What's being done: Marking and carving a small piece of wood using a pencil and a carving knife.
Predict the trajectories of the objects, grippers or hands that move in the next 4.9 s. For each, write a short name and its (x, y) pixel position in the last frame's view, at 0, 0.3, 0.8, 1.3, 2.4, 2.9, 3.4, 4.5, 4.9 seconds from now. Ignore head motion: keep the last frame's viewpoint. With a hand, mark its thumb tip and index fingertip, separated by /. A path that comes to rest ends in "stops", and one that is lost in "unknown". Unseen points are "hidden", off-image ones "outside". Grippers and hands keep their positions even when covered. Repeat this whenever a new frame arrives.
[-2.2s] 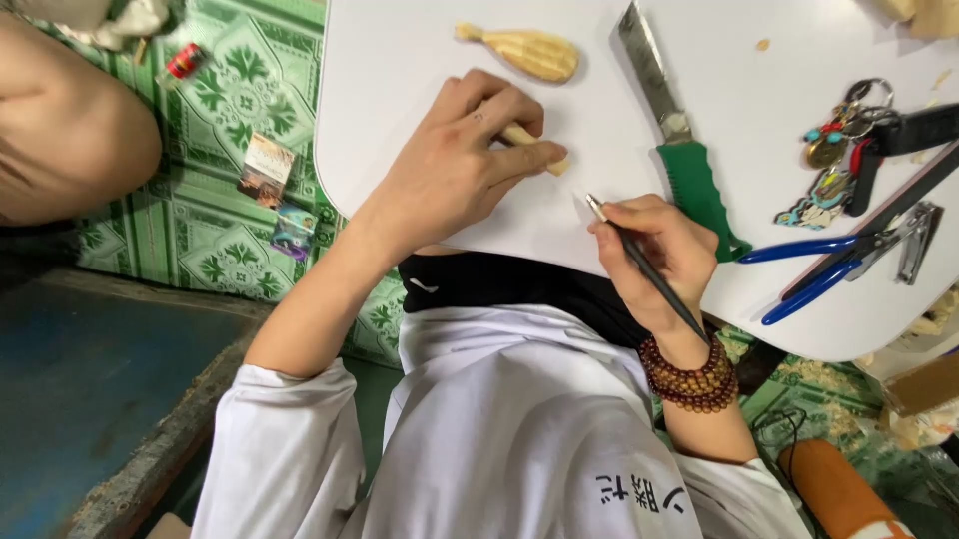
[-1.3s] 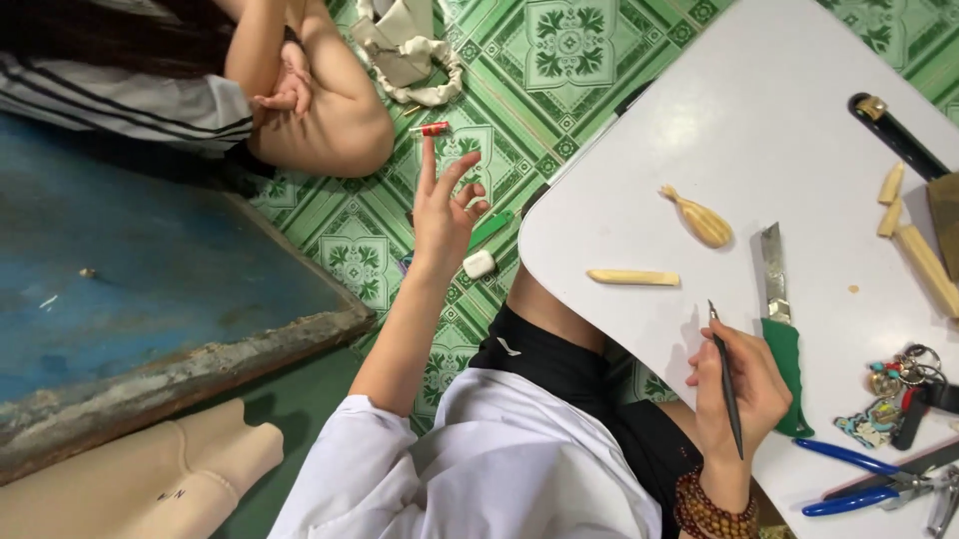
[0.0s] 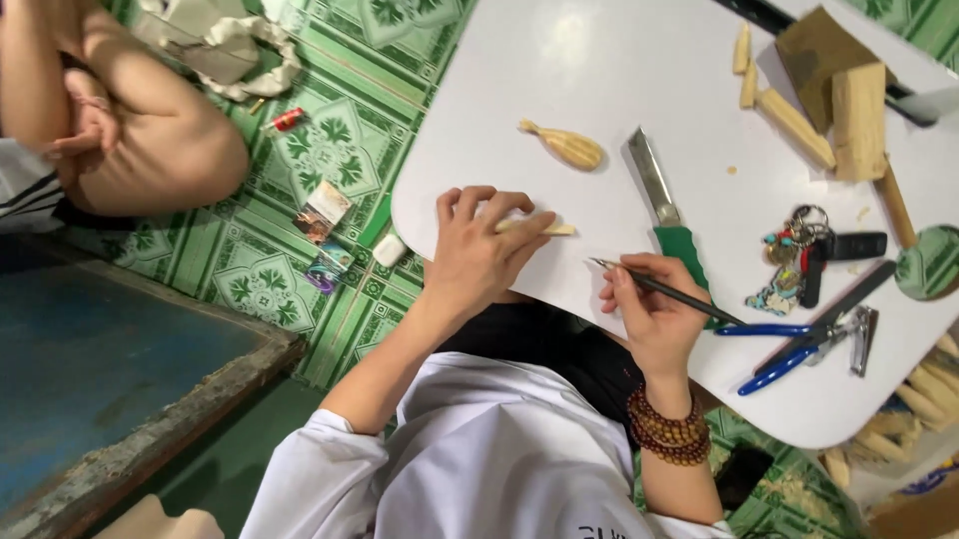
black pen-style carving knife: (667, 292) (661, 289) (639, 292) (637, 290) (636, 274) (640, 274) (638, 273) (647, 261) (642, 261)
right hand: (617, 267)/(621, 262) (611, 268)/(615, 267) (587, 256)/(593, 261) (582, 256)/(588, 256) (574, 253)/(585, 246) (578, 254)/(587, 247) (579, 254)/(586, 247) (574, 250)/(580, 242) (572, 241)/(577, 239)

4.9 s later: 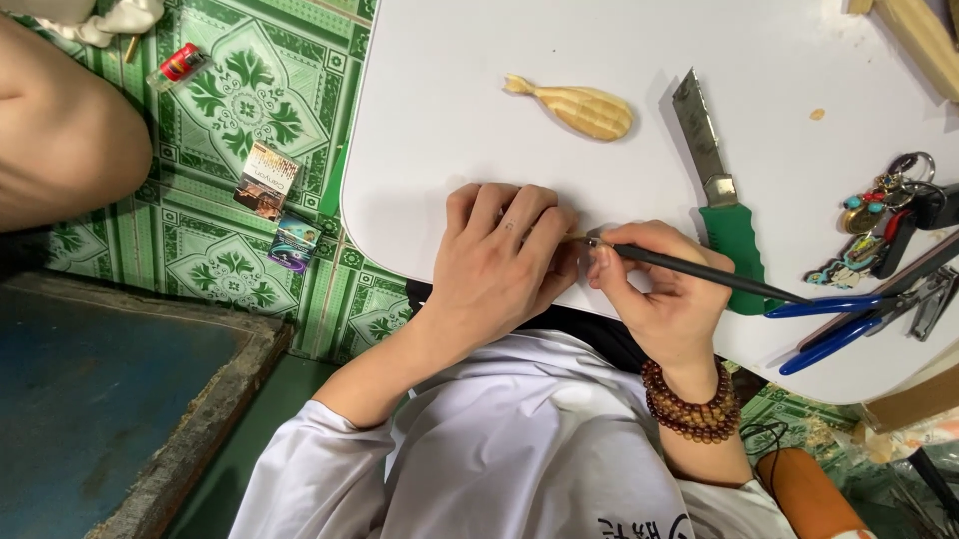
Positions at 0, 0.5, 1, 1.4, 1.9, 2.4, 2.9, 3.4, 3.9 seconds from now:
black pen-style carving knife: (692, 269) (693, 274) (693, 274) (695, 271) (689, 281) (681, 284) (688, 277) (679, 286) (677, 288)
left hand: (568, 234)/(561, 230) (568, 234)/(562, 228) (569, 232)/(559, 234) (566, 231)/(559, 234) (552, 251)/(549, 227) stops

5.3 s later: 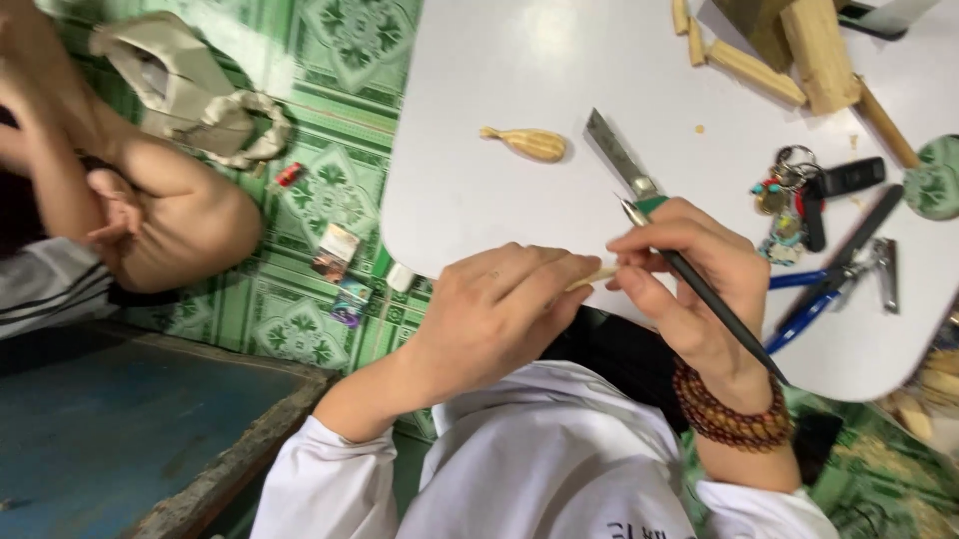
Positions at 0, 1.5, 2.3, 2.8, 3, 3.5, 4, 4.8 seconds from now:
small pale wooden stick: (581, 280) (622, 289) (638, 288) (617, 285) (629, 264) (571, 240) (535, 242) (523, 241)
black pen-style carving knife: (701, 289) (689, 360) (719, 339) (761, 332) (770, 325) (731, 290) (644, 271) (632, 263)
left hand: (585, 282)/(590, 267) (642, 307)/(657, 252) (654, 298)/(667, 252) (659, 300)/(658, 248) (642, 270)/(673, 243) (587, 246)/(585, 230) (543, 248)/(549, 235) (543, 247)/(548, 235)
right hand: (619, 263)/(618, 242) (639, 325)/(661, 322) (730, 312)/(690, 307) (776, 316)/(762, 298) (765, 290)/(738, 271) (652, 268)/(655, 258) (586, 253)/(588, 249) (571, 243)/(578, 241)

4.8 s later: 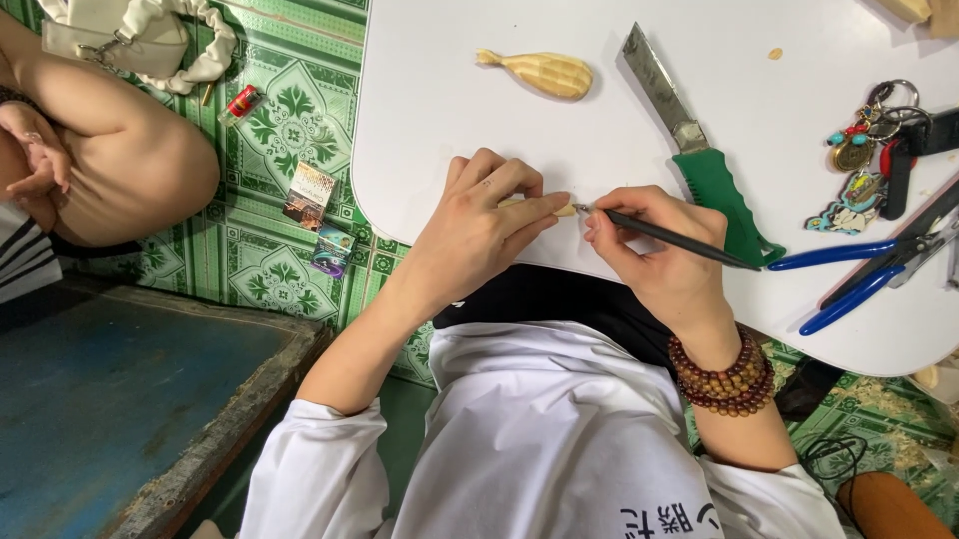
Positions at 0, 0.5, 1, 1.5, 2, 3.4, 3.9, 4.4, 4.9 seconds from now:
small pale wooden stick: (530, 207) (536, 210) (531, 206) (530, 205) (532, 205) (622, 273) (599, 247) (607, 246) (553, 194)
black pen-style carving knife: (667, 238) (678, 238) (674, 242) (670, 241) (682, 238) (754, 282) (739, 305) (734, 319) (669, 286)
left hand: (556, 214)/(562, 200) (552, 214)/(557, 201) (554, 210)/(565, 188) (553, 211)/(564, 190) (551, 210)/(561, 191) (634, 283)/(657, 255) (615, 254)/(628, 229) (620, 250)/(628, 231) (570, 199)/(579, 176)
right hand: (590, 210)/(599, 207) (609, 212)/(612, 214) (598, 210)/(600, 209) (590, 212)/(594, 207) (603, 205)/(603, 205) (692, 244)/(660, 243) (715, 257)/(720, 236) (705, 285)/(700, 262) (610, 233)/(621, 225)

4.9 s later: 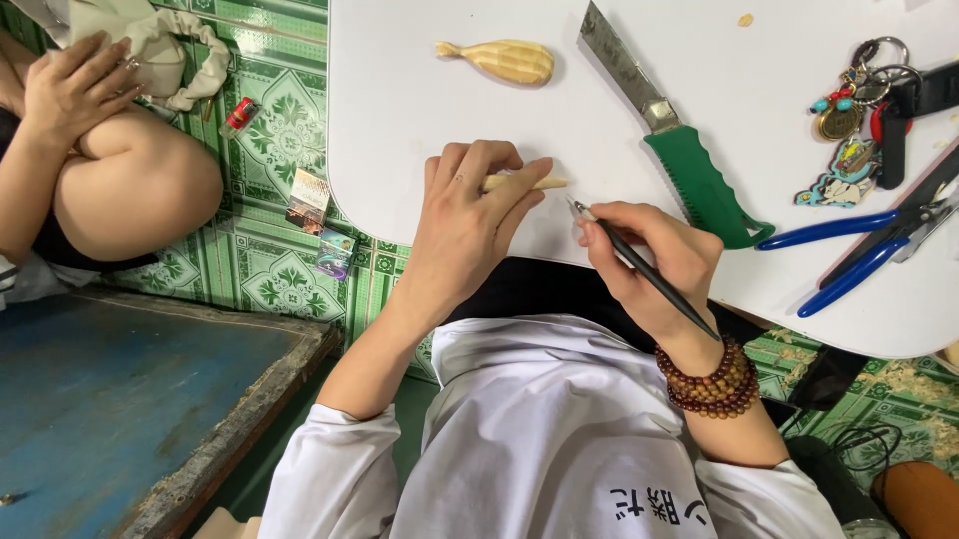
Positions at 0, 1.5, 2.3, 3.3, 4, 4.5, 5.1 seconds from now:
black pen-style carving knife: (644, 269) (614, 239) (613, 239) (616, 237) (616, 231) (600, 239) (595, 254)
right hand: (582, 218)/(593, 210) (578, 200)/(575, 194) (581, 201)/(581, 201) (578, 199)/(582, 202) (574, 198)/(583, 201) (573, 201)/(581, 214) (570, 208)/(576, 219)

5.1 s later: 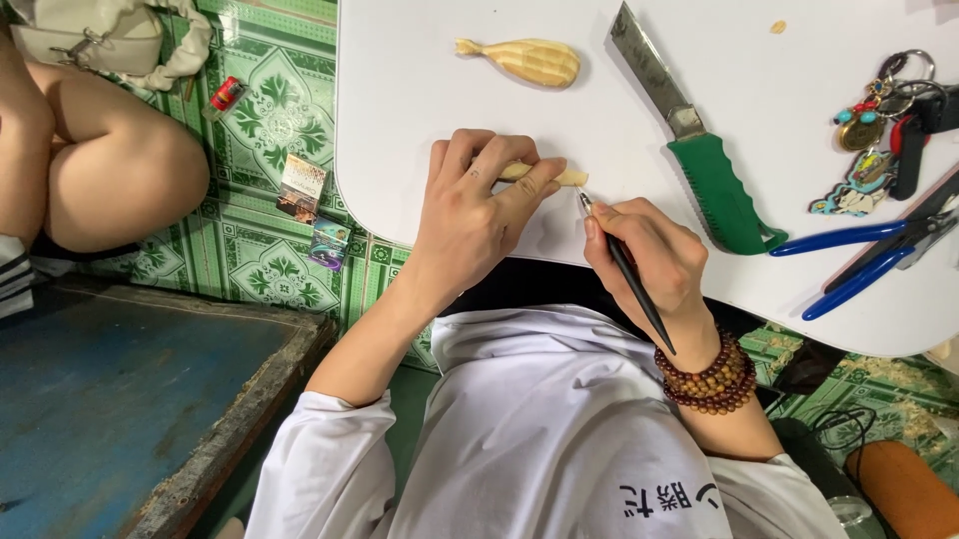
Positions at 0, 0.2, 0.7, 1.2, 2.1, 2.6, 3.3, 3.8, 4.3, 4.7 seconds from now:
small pale wooden stick: (539, 175) (538, 174) (532, 174) (514, 171) (509, 170) stops
black pen-style carving knife: (626, 271) (630, 276) (647, 286) (676, 181) stops
green-handled utility knife: (691, 133) (691, 133) (691, 133) (700, 103) (595, 242) (583, 242) (582, 239) (584, 237) (584, 237) (592, 240)
left hand: (552, 175)/(564, 164) (555, 179)/(564, 162) (552, 181)/(554, 162) (532, 178)/(533, 165) (531, 173)/(541, 163) (530, 171)/(537, 164) (524, 170)/(531, 161) (525, 170)/(529, 165) (522, 171)/(529, 166) (508, 161)/(537, 155)
right hand: (590, 214)/(594, 225) (589, 216)/(596, 227) (608, 221)/(606, 225) (667, 149)/(693, 108) (594, 257)/(581, 189) (595, 259)/(569, 189) (589, 256)/(564, 190) (590, 256)/(565, 191) (589, 256)/(565, 191) (600, 261)/(581, 199)

